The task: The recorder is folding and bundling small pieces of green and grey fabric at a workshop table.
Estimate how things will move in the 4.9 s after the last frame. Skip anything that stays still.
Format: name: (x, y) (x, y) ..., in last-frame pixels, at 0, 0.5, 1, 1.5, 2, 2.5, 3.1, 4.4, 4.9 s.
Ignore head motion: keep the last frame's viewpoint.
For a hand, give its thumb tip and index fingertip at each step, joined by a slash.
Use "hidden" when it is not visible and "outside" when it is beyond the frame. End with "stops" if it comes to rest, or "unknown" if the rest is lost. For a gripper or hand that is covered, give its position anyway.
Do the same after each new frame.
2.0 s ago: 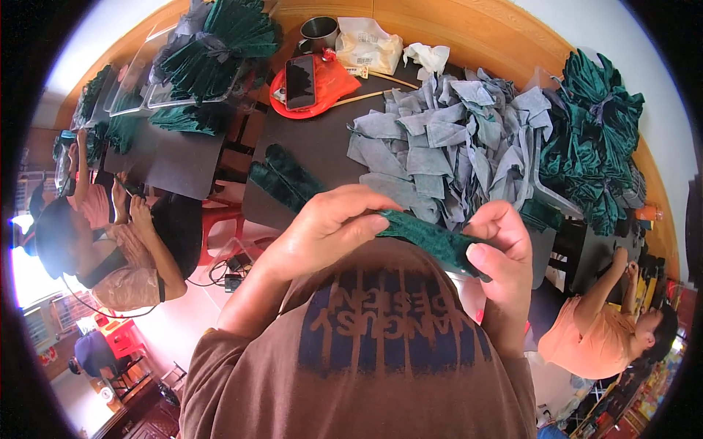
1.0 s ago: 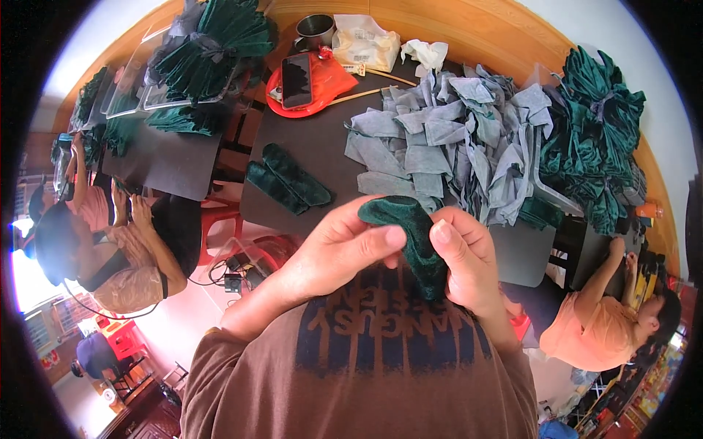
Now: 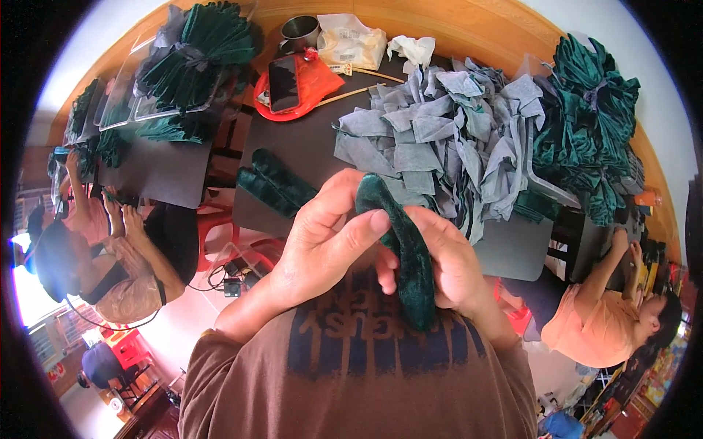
dark green velvet fabric piece: (406, 244) (401, 222) (407, 214) (270, 155) (279, 165) stops
grey-backed green velvet fabric sleeve: (367, 154) (367, 154) (367, 154) (367, 154) (367, 154) (369, 159) (367, 161) (403, 211) (400, 232)
left hand: (381, 218)/(391, 199) (356, 204)/(371, 209) (399, 264)/(399, 251) (276, 172)/(279, 175) (353, 180)/(349, 168) (344, 166)/(347, 141) (340, 162)/(346, 153) (377, 229)/(399, 240) (398, 223)/(400, 189)
right hand: (424, 212)/(389, 225) (435, 214)/(419, 211) (445, 208)/(429, 205) (482, 205)/(473, 198) (485, 210)/(476, 207) (479, 218)/(472, 213) (471, 220)/(464, 217) (439, 213)/(426, 178) (399, 244)/(400, 219)

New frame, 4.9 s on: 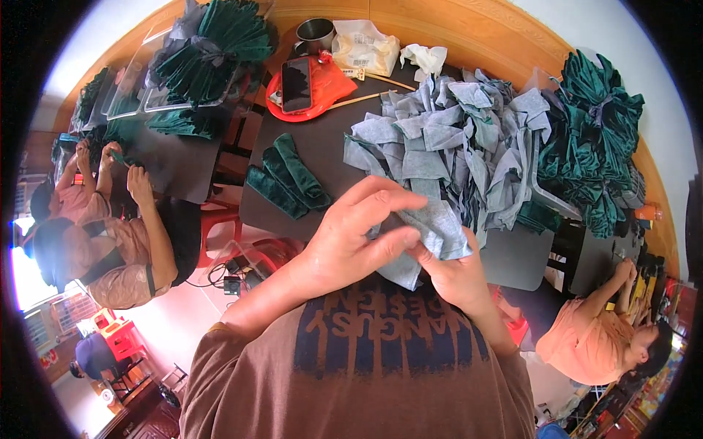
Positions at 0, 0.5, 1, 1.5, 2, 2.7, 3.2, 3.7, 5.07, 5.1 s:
grey-backed green velvet fabric sleeve: (423, 233) (408, 230) (400, 224) (420, 238) (422, 239) (422, 226) (408, 242) (425, 228) (426, 210) (426, 210)
left hand: (409, 228)/(412, 194) (403, 255)/(409, 218) (375, 209)/(398, 202) (383, 231)/(387, 194) (395, 259)/(395, 246) (378, 248)/(402, 242) (375, 255)/(404, 238) (382, 289)/(419, 223) (404, 254)/(421, 213) (402, 253)/(419, 214)
right hand: (408, 248)/(409, 224) (401, 252)/(403, 252) (400, 272)/(405, 271) (399, 277)/(420, 274) (423, 251)/(418, 255) (427, 246)/(425, 255) (408, 247)/(424, 247) (412, 239)/(425, 239) (412, 252)/(402, 245) (421, 249)/(408, 242)

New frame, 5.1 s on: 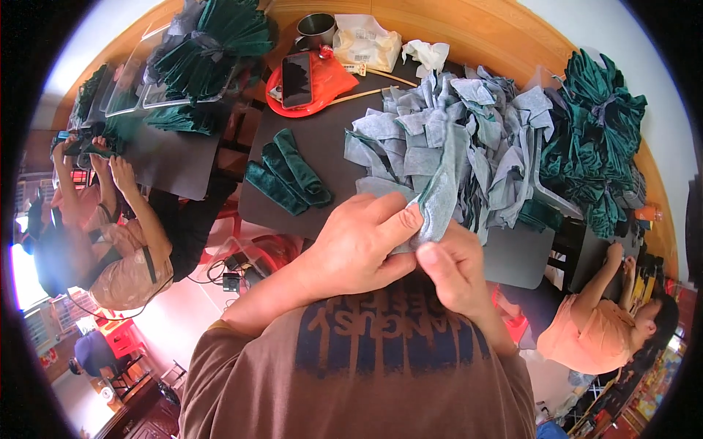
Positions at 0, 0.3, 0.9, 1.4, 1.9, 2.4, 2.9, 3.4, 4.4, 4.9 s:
grey-backed green velvet fabric sleeve: (435, 211) (450, 229) (423, 238) (423, 248) (408, 267) (396, 272) (391, 273) (401, 280) (397, 257) (394, 258)
left hand: (405, 251)/(423, 212) (408, 273)/(434, 245) (411, 291)/(437, 244) (411, 301)/(442, 260) (402, 308)/(420, 294) (407, 285)/(412, 280) (405, 285)/(410, 280) (407, 292)/(413, 279) (390, 246)/(400, 231) (387, 257)/(395, 240)
right hand: (424, 248)/(411, 240) (497, 215)/(417, 191) (422, 242)/(380, 212) (433, 249)/(407, 213) (394, 275)/(372, 232) (430, 301)/(404, 237) (420, 256)/(417, 246) (423, 269)/(434, 261) (404, 280)/(418, 267) (410, 275)/(419, 259)

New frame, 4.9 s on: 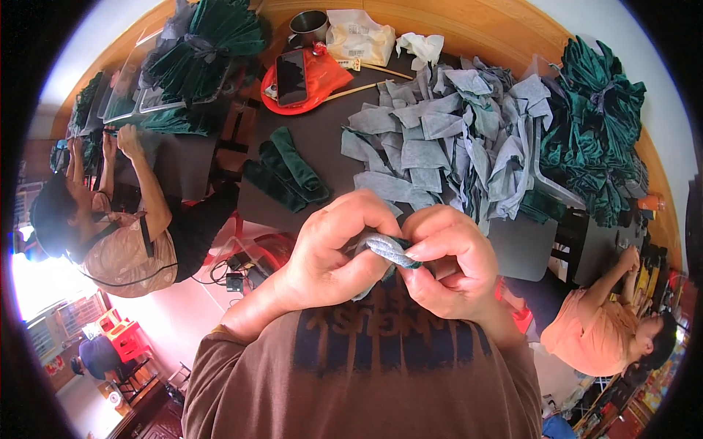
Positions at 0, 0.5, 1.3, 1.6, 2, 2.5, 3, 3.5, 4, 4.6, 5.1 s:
grey-backed green velvet fabric sleeve: (390, 251) (408, 271) (387, 260) (391, 261) (394, 267) (401, 262) (401, 241) (408, 247) (398, 235) (411, 240) (417, 231)
left hand: (383, 250)/(390, 233) (395, 266)/(400, 246) (380, 232)/(389, 218) (382, 240)/(383, 226) (397, 245)/(382, 229) (380, 234)/(369, 222) (402, 270)/(404, 215) (364, 215)/(368, 190) (369, 202)/(370, 193) (388, 248)/(394, 212) (373, 247)/(395, 235)
right hand: (407, 269)/(415, 251) (419, 253)/(441, 239) (401, 267)/(415, 240) (416, 254)/(429, 230) (421, 250)/(428, 229) (427, 264)/(432, 240) (425, 238)/(428, 224) (432, 248)/(433, 240) (417, 254)/(415, 230) (428, 222)/(411, 221) (433, 229)/(424, 216)

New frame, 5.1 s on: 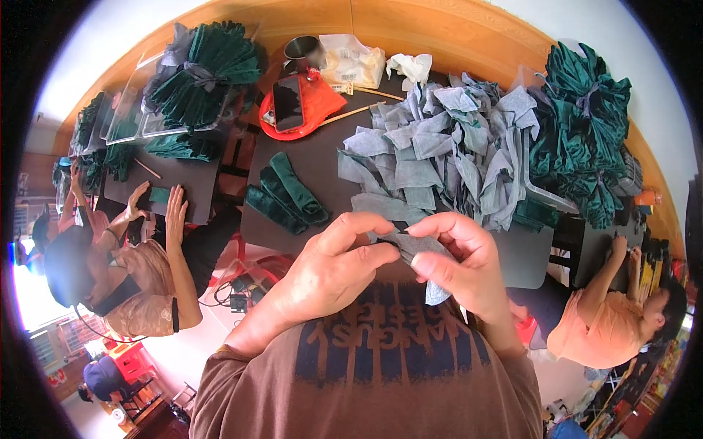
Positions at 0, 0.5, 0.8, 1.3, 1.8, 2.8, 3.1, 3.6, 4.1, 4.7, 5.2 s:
grey-backed green velvet fabric sleeve: (410, 248) (427, 243) (435, 243) (437, 239) (437, 237) (445, 241) (444, 239) (451, 241) (436, 207) (430, 211) (455, 225)
left hand: (370, 265)/(389, 253) (377, 263)/(402, 243) (376, 261)/(411, 247) (398, 305)/(407, 241) (384, 266)/(412, 248) (401, 287)/(403, 256) (395, 273)/(398, 256) (397, 273)/(407, 258) (396, 271)/(427, 216) (399, 300)/(421, 211) (415, 317)/(449, 227)
right hand: (424, 246)/(415, 234) (451, 231)/(440, 219) (495, 261)/(442, 208) (443, 245)/(427, 227) (444, 246)/(438, 228) (473, 236)/(450, 227) (474, 234)/(439, 228) (426, 262)/(404, 237) (416, 245)/(404, 217) (408, 260)/(413, 254) (402, 273)/(413, 269)

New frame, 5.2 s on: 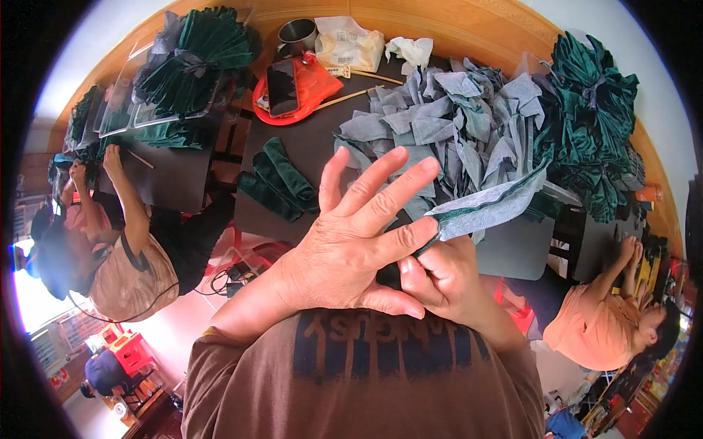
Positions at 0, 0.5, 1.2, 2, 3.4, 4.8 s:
grey-backed green velvet fabric sleeve: (456, 217) (452, 221) (436, 215) (420, 232) (398, 258) (381, 247)
left hand: (413, 314)/(450, 221) (403, 312)/(455, 230) (413, 304)/(442, 222) (395, 243)/(428, 235) (405, 280)/(416, 262) (381, 256)/(388, 244)
right hand: (399, 267)/(411, 263) (397, 282)/(402, 273) (443, 213)/(401, 208) (412, 243)/(397, 181) (407, 254)/(416, 233) (397, 258)/(399, 241)

